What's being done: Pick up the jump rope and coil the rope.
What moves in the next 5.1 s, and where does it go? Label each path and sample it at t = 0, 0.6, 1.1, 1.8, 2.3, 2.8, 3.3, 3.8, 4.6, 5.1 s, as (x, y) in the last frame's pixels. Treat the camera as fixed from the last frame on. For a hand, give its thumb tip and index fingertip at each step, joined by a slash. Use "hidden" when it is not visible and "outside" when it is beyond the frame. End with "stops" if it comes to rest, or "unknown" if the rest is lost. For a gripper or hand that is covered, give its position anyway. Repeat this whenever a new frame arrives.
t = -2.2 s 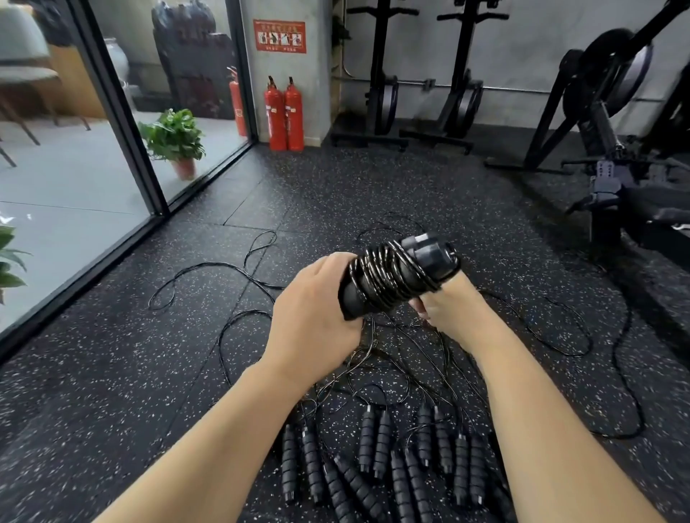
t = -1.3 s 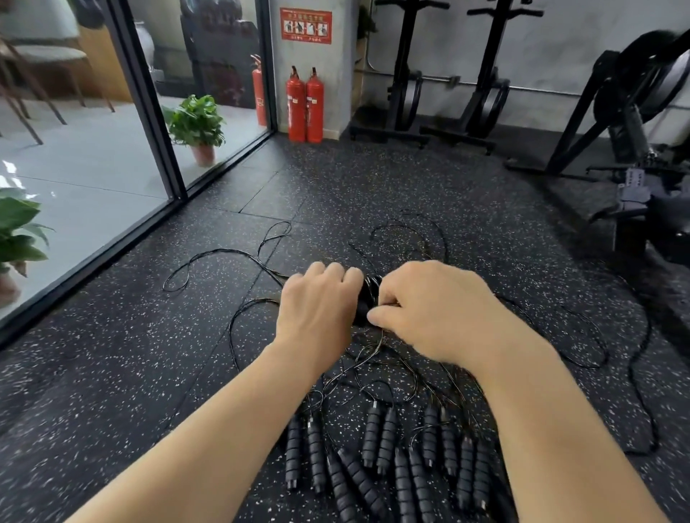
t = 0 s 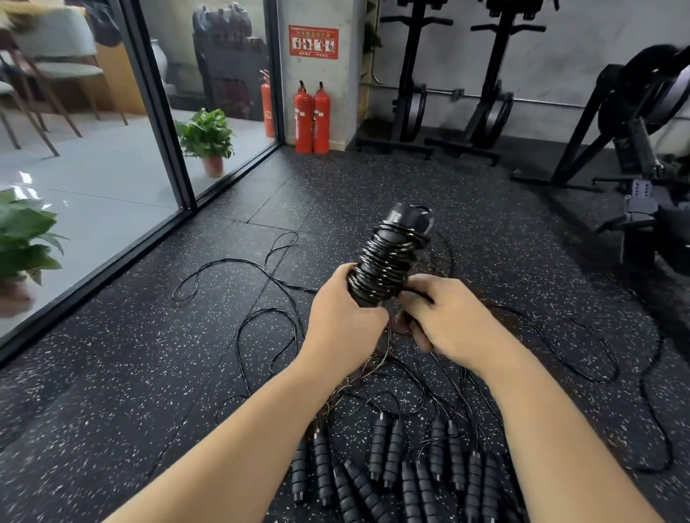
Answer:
black jump rope with foam handles: (386, 259) (343, 266) (357, 272) (378, 276) (397, 279) (395, 278) (391, 279) (389, 280) (395, 282) (384, 277)
left hand: (376, 308)/(378, 283) (359, 319)/(367, 294) (371, 332)/(377, 314) (380, 325)/(388, 316) (388, 280)/(413, 311) (397, 290)/(414, 304) (391, 292)/(402, 294) (385, 294)/(403, 304) (389, 295)/(405, 310) (381, 296)/(393, 307)
right hand: (399, 288)/(388, 306) (395, 254)/(433, 242) (385, 258)/(411, 255) (398, 307)/(399, 317) (408, 306)/(416, 319) (408, 306)/(423, 321) (401, 295)/(419, 328) (379, 318)/(424, 338) (396, 304)/(410, 322) (395, 287)/(393, 296)

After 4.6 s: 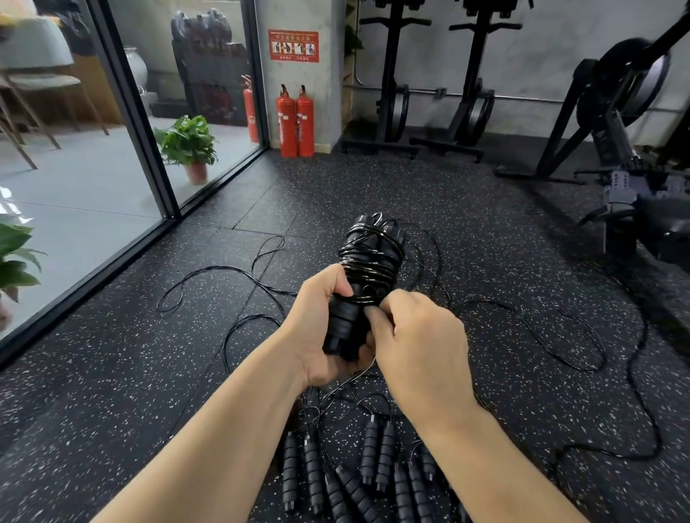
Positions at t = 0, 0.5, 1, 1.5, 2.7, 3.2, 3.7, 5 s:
black jump rope with foam handles: (365, 283) (354, 279) (356, 300) (350, 309) (344, 300) (343, 288) (341, 285) (347, 292)
left hand: (360, 296)/(375, 311) (351, 298)/(366, 308) (356, 314)/(363, 336) (349, 323)/(354, 350) (347, 307)/(346, 327) (346, 290)/(353, 315) (346, 282)/(362, 301) (358, 306)/(357, 330)
right hand: (368, 305)/(383, 323) (365, 288)/(363, 297) (381, 327)/(379, 334) (354, 323)/(359, 326) (364, 303)/(374, 310) (378, 291)/(381, 302) (356, 306)/(372, 321) (358, 279)/(364, 285)

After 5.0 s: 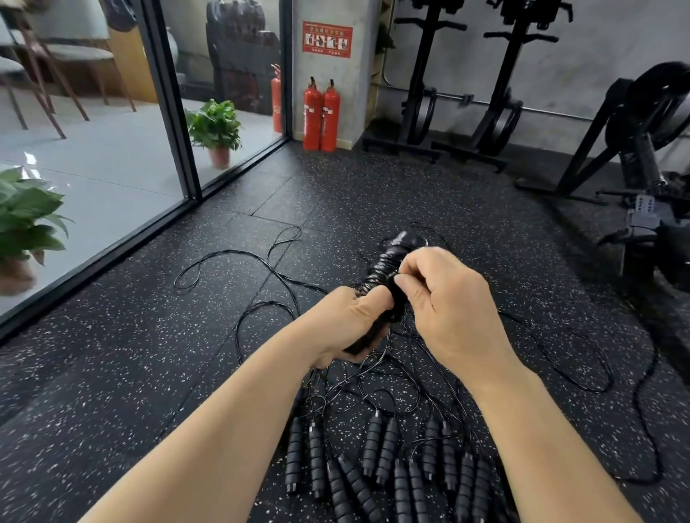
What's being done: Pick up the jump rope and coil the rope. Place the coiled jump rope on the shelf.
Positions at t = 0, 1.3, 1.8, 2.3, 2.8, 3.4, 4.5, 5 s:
black jump rope with foam handles: (384, 285) (376, 285) (415, 286) (480, 305) outside hidden hidden hidden
left hand: (392, 299)/(389, 323) (359, 277)/(366, 296) (421, 312)/(388, 272) (478, 329)/(454, 284) (635, 384)/(646, 352) outside outside unknown
right hand: (399, 273)/(404, 279) (417, 278)/(417, 283) (398, 278)/(408, 291) (466, 293)/(463, 306) outside/(674, 388) unknown

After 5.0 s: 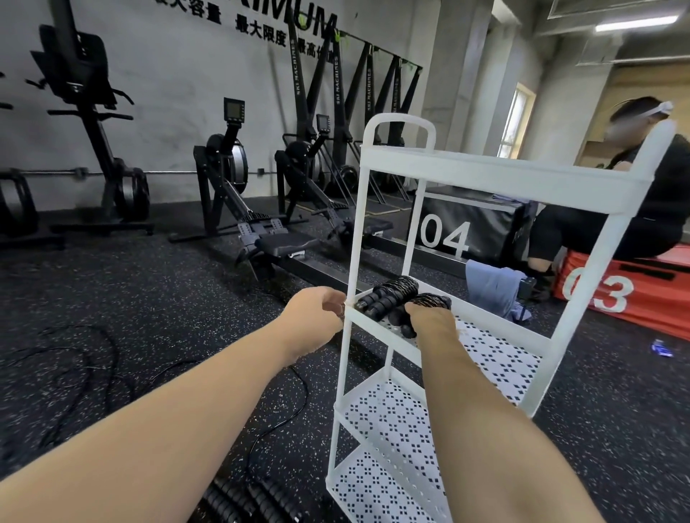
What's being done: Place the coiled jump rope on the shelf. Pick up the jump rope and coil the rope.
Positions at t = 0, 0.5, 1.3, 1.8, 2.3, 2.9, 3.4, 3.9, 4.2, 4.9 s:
left hand: (334, 320)/(344, 297) (326, 321)/(336, 296) (178, 310)/(186, 281) outside outside outside outside outside outside outside
right hand: (405, 306)/(420, 322) (411, 320)/(414, 327) (236, 290)/(261, 282) outside/(37, 360) outside outside outside outside outside outside

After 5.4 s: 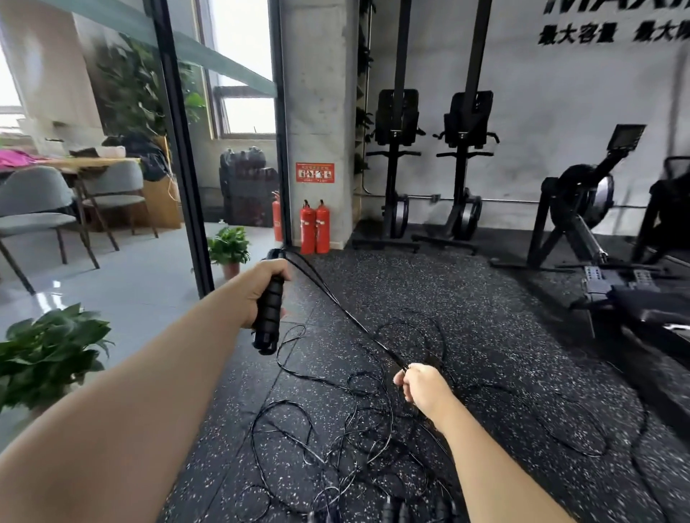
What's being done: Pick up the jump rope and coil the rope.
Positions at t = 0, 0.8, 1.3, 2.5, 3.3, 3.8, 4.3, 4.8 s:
black jump rope with foam handles: (270, 302) (333, 329) (289, 335) (293, 370) (320, 389) (335, 398) (348, 379) (370, 371)
left hand: (295, 283)/(287, 286) (349, 302)/(346, 303) (300, 307)/(293, 312) (309, 379)/(308, 366) (344, 402)/(330, 380) (359, 409)/(344, 376) (365, 389)/(353, 372) (388, 383)/(376, 357)
right hand: (413, 377)/(397, 387) (409, 370)/(403, 373) (431, 291)/(420, 297) (411, 315)/(402, 311) (358, 325)/(379, 357) (368, 294)/(389, 332) (411, 307)/(410, 340) (377, 346)/(383, 335)

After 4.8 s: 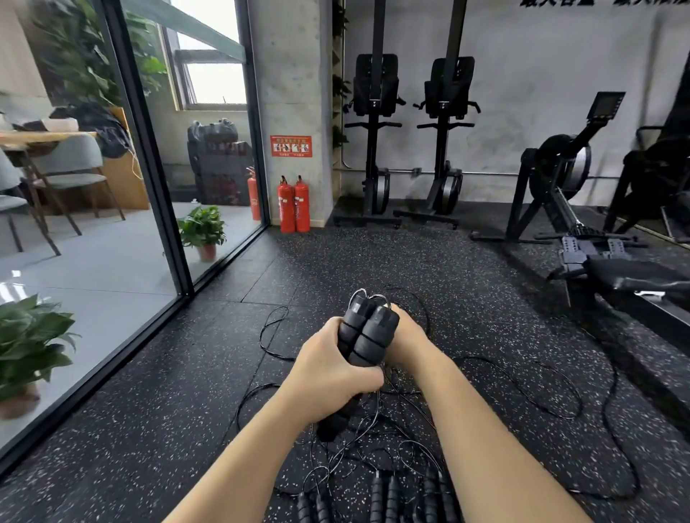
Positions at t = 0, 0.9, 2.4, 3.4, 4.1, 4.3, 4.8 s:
black jump rope with foam handles: (357, 362) (307, 343) (329, 365) (391, 409) (385, 358) (368, 354) (370, 347)
left hand: (377, 374)/(363, 346) (302, 348)/(312, 321) (341, 384)/(326, 368) (380, 411)/(385, 395) (389, 384)/(384, 362) (383, 374)/(375, 356) (386, 373)/(372, 337)
right hand: (363, 332)/(369, 321) (344, 276)/(381, 300) (375, 362)/(392, 390) (372, 347)/(410, 370) (394, 332)/(393, 345) (386, 342)/(379, 353) (373, 333)/(370, 344)

